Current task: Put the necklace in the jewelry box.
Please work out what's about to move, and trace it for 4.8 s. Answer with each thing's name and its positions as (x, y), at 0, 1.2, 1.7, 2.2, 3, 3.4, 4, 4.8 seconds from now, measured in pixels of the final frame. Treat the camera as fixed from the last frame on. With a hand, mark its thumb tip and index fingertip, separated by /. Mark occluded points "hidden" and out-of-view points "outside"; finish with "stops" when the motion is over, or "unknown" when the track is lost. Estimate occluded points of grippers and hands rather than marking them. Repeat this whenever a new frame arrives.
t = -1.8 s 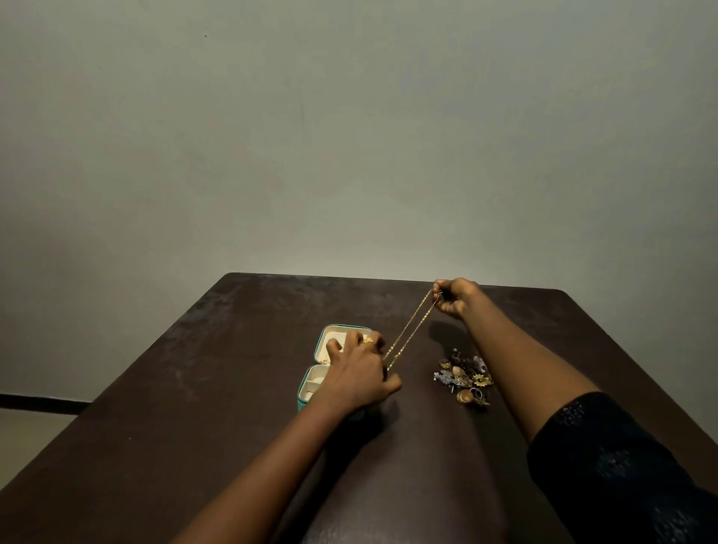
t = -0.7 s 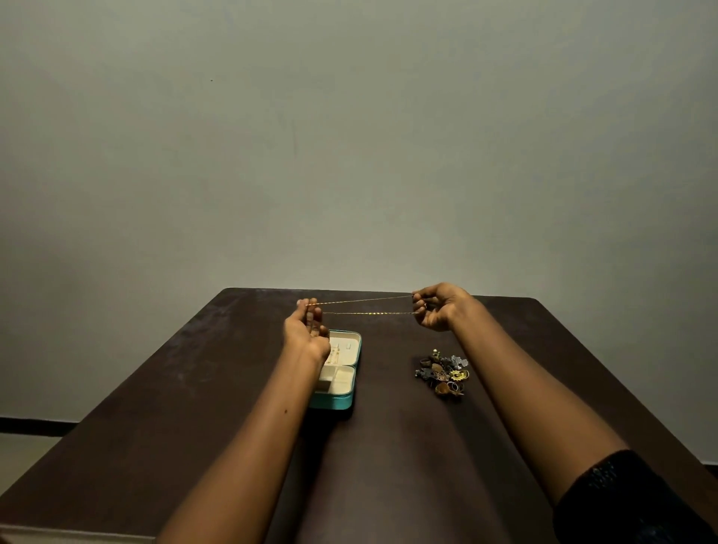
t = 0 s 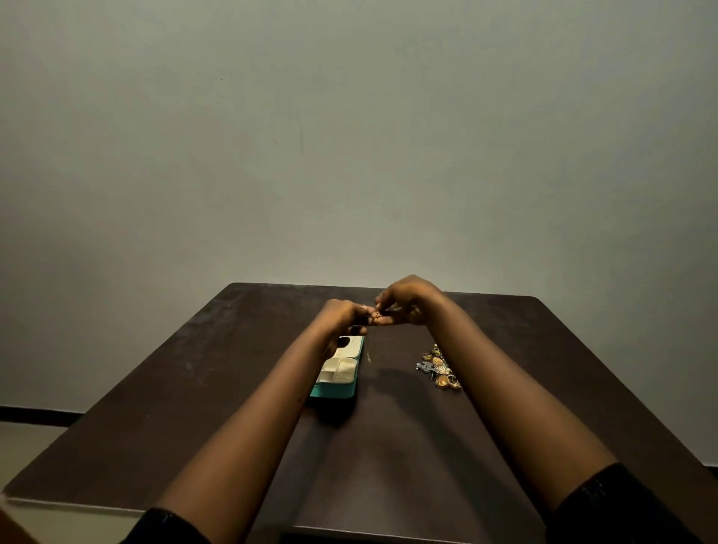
gold chain necklace: (369, 334) (368, 322) (373, 327) (370, 320) (351, 326) (355, 320) (352, 332) (348, 340)
left hand: (363, 313)/(378, 313) (351, 328)/(353, 338) (347, 329)/(360, 329) (348, 307)/(358, 305) (357, 305)/(363, 312) (347, 319)/(349, 324) (345, 329)/(343, 330) (343, 341)/(331, 336)
right hand: (381, 310)/(375, 311) (383, 316)/(376, 304) (391, 327)/(388, 315) (383, 333)/(379, 330) (366, 314)/(358, 305) (366, 328)/(362, 320) (366, 323)/(364, 324) (358, 330)/(358, 326)

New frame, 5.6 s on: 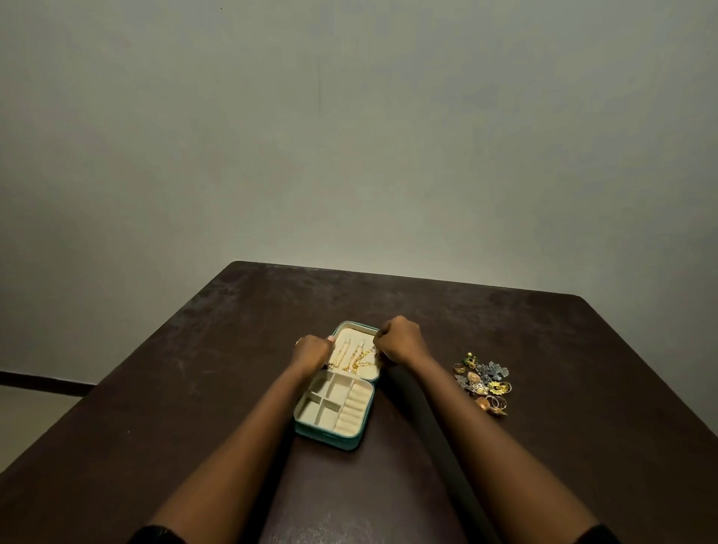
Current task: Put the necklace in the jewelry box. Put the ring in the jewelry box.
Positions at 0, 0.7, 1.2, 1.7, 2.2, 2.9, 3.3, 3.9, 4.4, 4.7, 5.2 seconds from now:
gold chain necklace: (362, 357) (398, 345) (406, 340) (418, 342) stops
teal jewelry box: (344, 376) (383, 367) (393, 364) (403, 364) stops
gold ring: hidden hidden hidden hidden (505, 402) (437, 372) (428, 362) (430, 358) (435, 357) (419, 365) (413, 371)
left hand: (333, 339)/(333, 361) (348, 332)/(352, 321) (356, 334)/(363, 325) (361, 329)/(372, 321) (362, 327)/(374, 321) (365, 325)/(377, 321) stops
right hand: (380, 341)/(376, 343) (412, 351)/(405, 338) (421, 349)/(415, 341) (488, 365)/(485, 360) (503, 403)/(503, 403) (440, 371)/(434, 366) (432, 371)/(427, 348) (432, 365)/(432, 354) (436, 364)/(436, 356) (425, 370)/(418, 359) (417, 372)/(411, 362)

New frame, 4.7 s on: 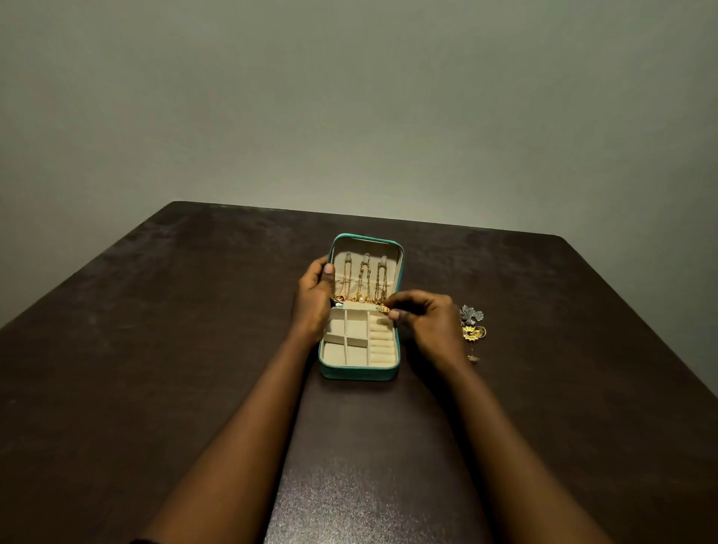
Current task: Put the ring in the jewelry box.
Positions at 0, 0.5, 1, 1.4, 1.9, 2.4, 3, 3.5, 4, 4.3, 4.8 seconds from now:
right hand: (390, 315)/(382, 302) (382, 318)/(375, 307) (387, 315)/(387, 302) (377, 311)/(377, 307) (372, 317)/(374, 308) (381, 305)/(383, 296) (449, 301)/(447, 300) (486, 324)/(502, 328) (477, 314)/(480, 325) (481, 313)/(486, 319) (471, 314)/(475, 325)

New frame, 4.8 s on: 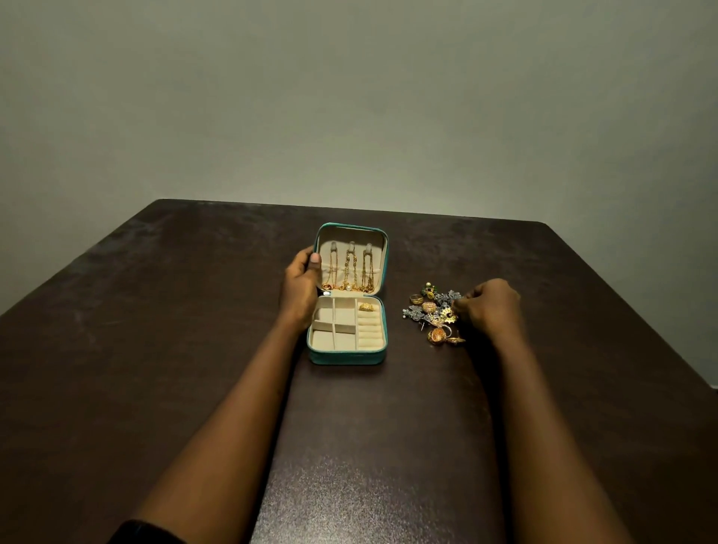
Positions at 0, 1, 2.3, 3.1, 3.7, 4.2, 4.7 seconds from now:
gold patterned ring: (450, 314) (461, 313) (380, 299) (377, 298) (367, 310) stops
right hand: (456, 298)/(461, 308) (469, 311)/(470, 313) (378, 301)/(376, 292) (380, 300)/(376, 289) (371, 306)/(368, 301) (375, 305)/(375, 298) (366, 302)/(373, 299)

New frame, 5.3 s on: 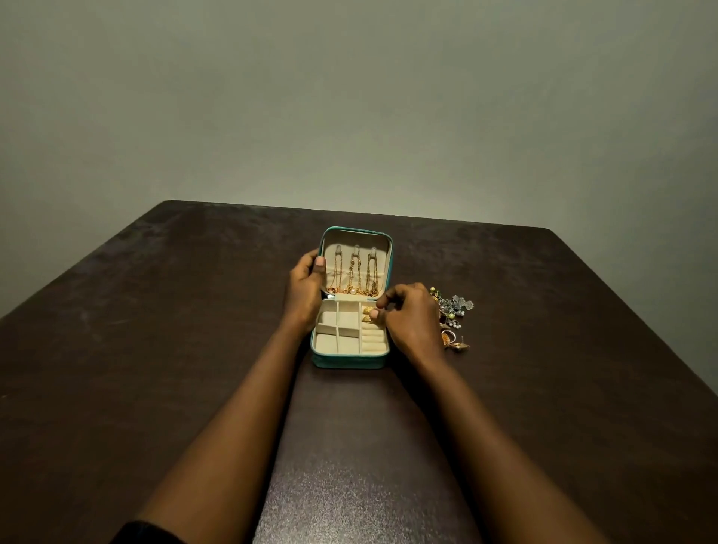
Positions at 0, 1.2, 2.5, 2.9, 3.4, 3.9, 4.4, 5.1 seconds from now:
silver ring: (449, 335) (452, 332) (384, 292) (381, 294) (376, 307) (371, 325) stops
right hand: (373, 310)/(377, 303) (454, 326)/(468, 318) (388, 297)/(393, 267) (384, 303)/(394, 265) (383, 313)/(376, 297) (374, 333)/(368, 320) (373, 331)/(372, 321) (368, 320)/(376, 315)

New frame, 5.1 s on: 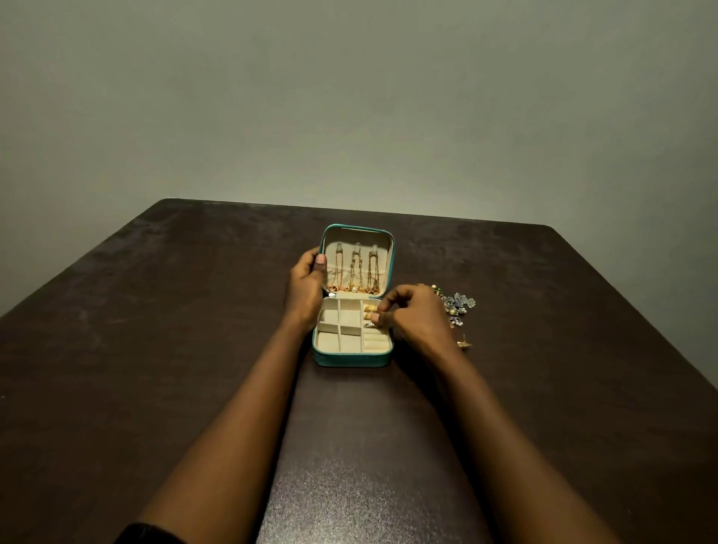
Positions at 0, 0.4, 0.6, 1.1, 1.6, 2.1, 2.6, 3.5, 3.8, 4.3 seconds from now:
wide gold ring: (422, 302) (422, 302) (422, 302) (422, 302) (422, 302) (422, 302) (419, 303) (374, 306) (374, 307) (375, 328)
right hand: (369, 318)/(378, 313) (427, 293)/(432, 288) (457, 306)/(455, 302) (449, 290)/(444, 290) (438, 286)/(432, 280) (428, 300)/(425, 290) (432, 300)/(424, 299) (378, 311)/(373, 303) (378, 313)/(374, 306) (384, 326)/(374, 328)

